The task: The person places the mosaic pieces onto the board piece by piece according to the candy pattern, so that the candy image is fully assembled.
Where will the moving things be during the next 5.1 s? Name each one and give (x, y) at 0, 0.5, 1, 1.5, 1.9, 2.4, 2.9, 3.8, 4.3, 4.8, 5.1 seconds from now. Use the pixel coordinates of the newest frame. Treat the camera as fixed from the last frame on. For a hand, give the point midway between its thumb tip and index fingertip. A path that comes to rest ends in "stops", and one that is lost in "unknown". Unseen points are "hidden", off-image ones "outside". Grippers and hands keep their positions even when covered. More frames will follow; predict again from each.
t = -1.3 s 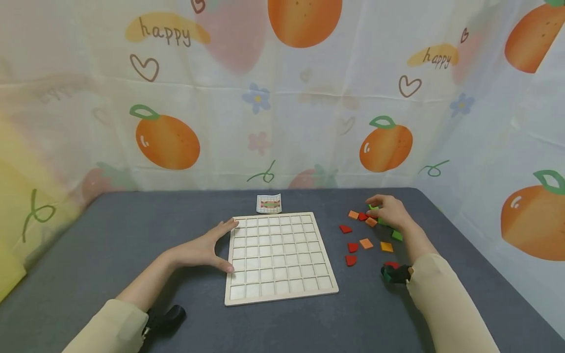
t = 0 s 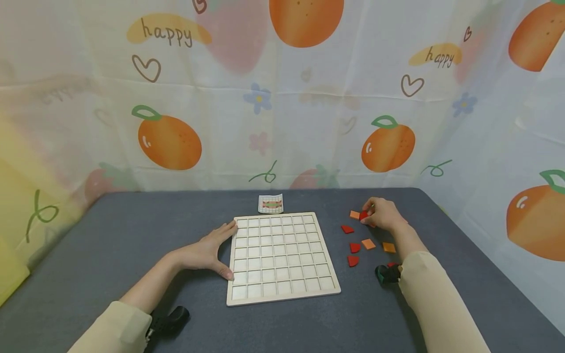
red quarter-circle tile: (363, 215) (359, 215) (337, 212) (316, 231) (314, 236) stops
right hand: (356, 216) (355, 213) (331, 209) (309, 225) (306, 231) (308, 232) (307, 233) (321, 215) (344, 213) (355, 213) (349, 212)

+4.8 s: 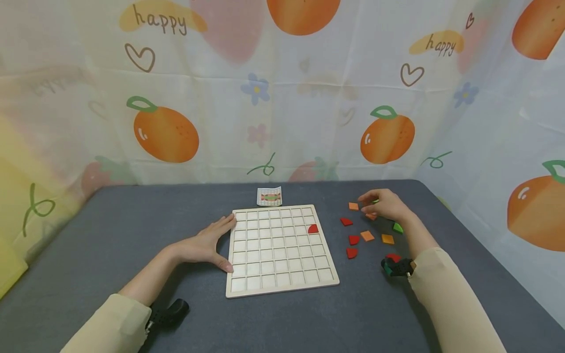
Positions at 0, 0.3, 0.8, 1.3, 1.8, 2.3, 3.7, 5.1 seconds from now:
orange square tile: (353, 206) (354, 205) (352, 207) (351, 209) (352, 210) (341, 211) (315, 236) (315, 237)
right hand: (354, 206) (348, 205) (345, 207) (344, 208) (344, 208) (334, 208) (308, 232) (308, 235)

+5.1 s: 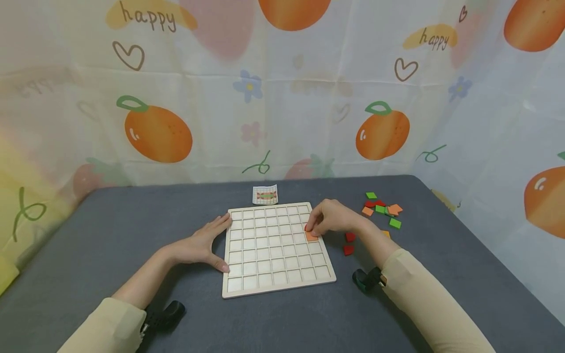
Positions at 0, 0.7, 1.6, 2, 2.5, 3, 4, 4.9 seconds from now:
red quarter-circle tile: (350, 236) (350, 236) (350, 236) (349, 236) (344, 233) (326, 230) (315, 244) (315, 246)
right hand: (305, 233) (322, 226) (341, 237) (341, 237) (339, 233) (320, 231) (306, 241) (307, 243)

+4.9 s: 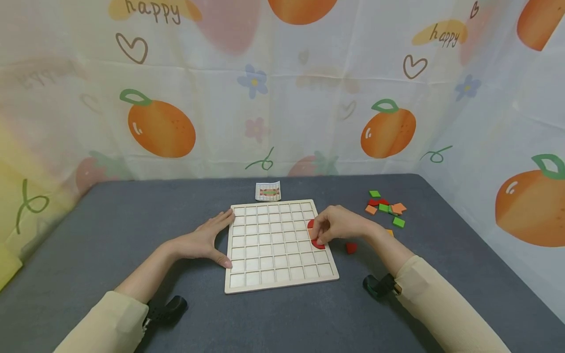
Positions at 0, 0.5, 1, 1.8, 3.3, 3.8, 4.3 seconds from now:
red quarter-circle tile: (343, 216) (343, 216) (343, 216) (345, 216) (330, 215) (312, 233) (305, 244)
right hand: (310, 241) (310, 233) (329, 209) (336, 216) (321, 216) (305, 230) (299, 240)

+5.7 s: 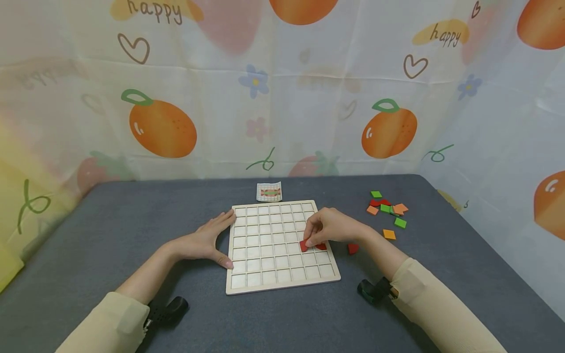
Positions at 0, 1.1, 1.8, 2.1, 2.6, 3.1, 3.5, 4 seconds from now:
right hand: (300, 243) (312, 219) (350, 191) (363, 186) (368, 189) (364, 195) (368, 202) (363, 202)

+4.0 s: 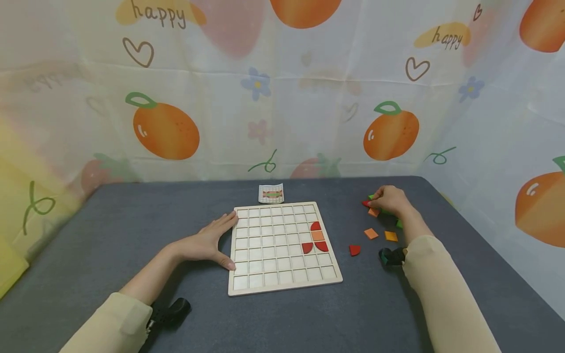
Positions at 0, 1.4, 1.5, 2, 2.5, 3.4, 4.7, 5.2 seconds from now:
red quarter-circle tile: (366, 203) (311, 221) (309, 223) (304, 227) stops
right hand: (365, 204) (303, 218) (299, 220) (294, 223) (293, 224) (293, 223) (364, 188) (366, 193)

